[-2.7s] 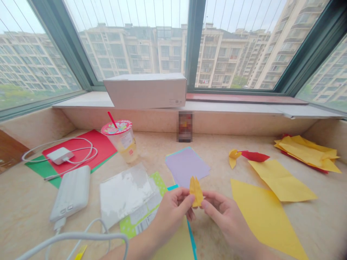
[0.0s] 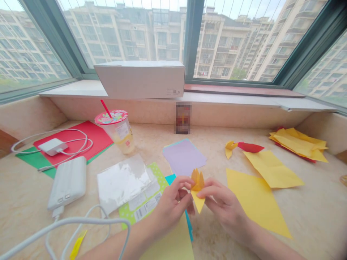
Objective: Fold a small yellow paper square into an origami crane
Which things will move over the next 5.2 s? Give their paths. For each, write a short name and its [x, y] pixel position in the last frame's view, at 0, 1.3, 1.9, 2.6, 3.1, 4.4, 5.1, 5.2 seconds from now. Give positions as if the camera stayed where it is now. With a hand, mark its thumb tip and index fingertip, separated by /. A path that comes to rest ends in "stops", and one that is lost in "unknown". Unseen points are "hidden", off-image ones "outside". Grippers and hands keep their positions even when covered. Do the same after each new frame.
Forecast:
left hand: [194, 193]/[194, 187] [194, 193]/[199, 182] [196, 201]/[201, 178] [197, 205]/[202, 183] [198, 206]/[203, 181] [196, 200]/[199, 178] [193, 198]/[199, 183] [194, 199]/[200, 183]
right hand: [204, 197]/[198, 200] [206, 191]/[198, 181] [206, 194]/[199, 176] [207, 196]/[201, 181] [206, 196]/[200, 180] [205, 200]/[202, 176] [206, 201]/[202, 195] [208, 201]/[202, 202]

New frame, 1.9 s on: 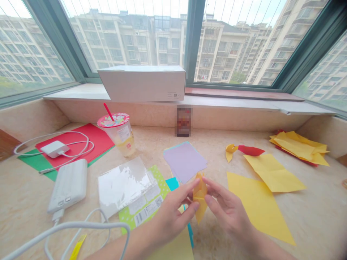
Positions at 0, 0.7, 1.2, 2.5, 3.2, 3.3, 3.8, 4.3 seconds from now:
right hand: [207, 198]/[200, 180] [208, 200]/[201, 184] [207, 200]/[201, 183] [206, 203]/[202, 179] [207, 205]/[203, 198] [209, 205]/[203, 206] [213, 205]/[208, 207] [209, 197]/[207, 197]

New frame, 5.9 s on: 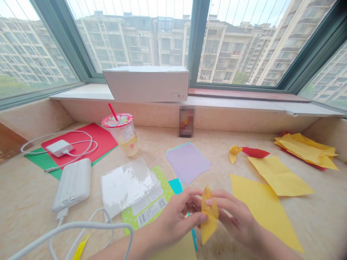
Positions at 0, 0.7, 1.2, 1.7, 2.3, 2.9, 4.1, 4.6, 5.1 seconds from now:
small yellow folded origami paper: [209, 213] [208, 205] [204, 194] [203, 194] [200, 192] [199, 195] [174, 178] [178, 179] [181, 176]
left hand: [207, 219]/[209, 199] [202, 212]/[203, 186] [202, 198]/[201, 197] [206, 202]/[204, 192] [203, 194]/[201, 198] [201, 195]/[195, 206] [179, 173]/[183, 181] [181, 173]/[182, 179] [186, 180]/[189, 183]
right hand: [216, 212]/[206, 203] [214, 216]/[200, 194] [205, 198]/[199, 200] [205, 193]/[201, 202] [202, 193]/[196, 202] [203, 197]/[202, 213] [193, 149]/[192, 151] [192, 142]/[191, 143] [192, 142]/[192, 144]

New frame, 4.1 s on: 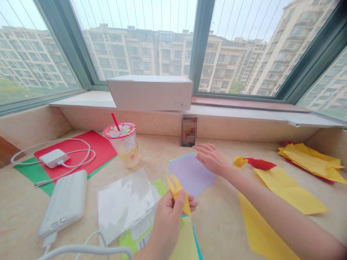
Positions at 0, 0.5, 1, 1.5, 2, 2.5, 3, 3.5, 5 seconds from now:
small yellow folded origami paper: [179, 194] [183, 196] [186, 192] [187, 192] [186, 186] [193, 193] [210, 222] [211, 231] [210, 238]
left hand: [185, 190]/[189, 198] [188, 189]/[188, 195] [193, 197]/[195, 200] [190, 195]/[195, 204] [189, 192]/[195, 200] [200, 203]/[202, 217] [218, 236]/[221, 257] [219, 247]/outside [220, 241]/[220, 245]
right hand: [197, 160]/[196, 162] [196, 152]/[194, 153] [195, 152]/[195, 154] [195, 151]/[194, 154] [196, 151]/[195, 152] [197, 198]/[190, 205] [214, 229]/[221, 245] [215, 237]/[218, 254] [214, 226]/[208, 230]

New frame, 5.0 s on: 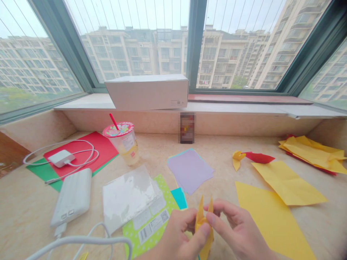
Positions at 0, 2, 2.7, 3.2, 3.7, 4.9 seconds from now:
small yellow folded origami paper: [204, 226] [206, 224] [204, 218] [204, 221] [201, 214] [203, 207]
left hand: [212, 228]/[214, 232] [208, 224]/[216, 235] [207, 218]/[207, 229] [208, 221]/[200, 236] [206, 215]/[201, 227] [198, 210]/[202, 214]

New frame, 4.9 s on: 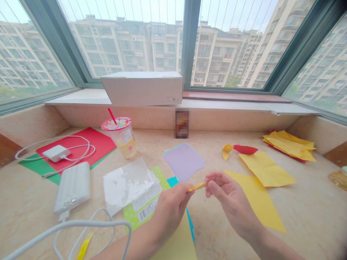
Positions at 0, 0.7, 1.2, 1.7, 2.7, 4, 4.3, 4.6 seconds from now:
small yellow folded origami paper: [195, 188] [194, 193] [195, 201] [192, 194] [182, 181] [173, 171] stops
left hand: [191, 192]/[194, 196] [192, 193]/[194, 202] [200, 199]/[198, 209] [196, 190]/[196, 198] [186, 179]/[189, 182] [178, 170]/[178, 172] stops
right hand: [209, 182]/[206, 180] [201, 194]/[194, 191] [200, 197]/[201, 203] [203, 193]/[203, 183] [208, 184]/[202, 177] [187, 142]/[187, 145] stops

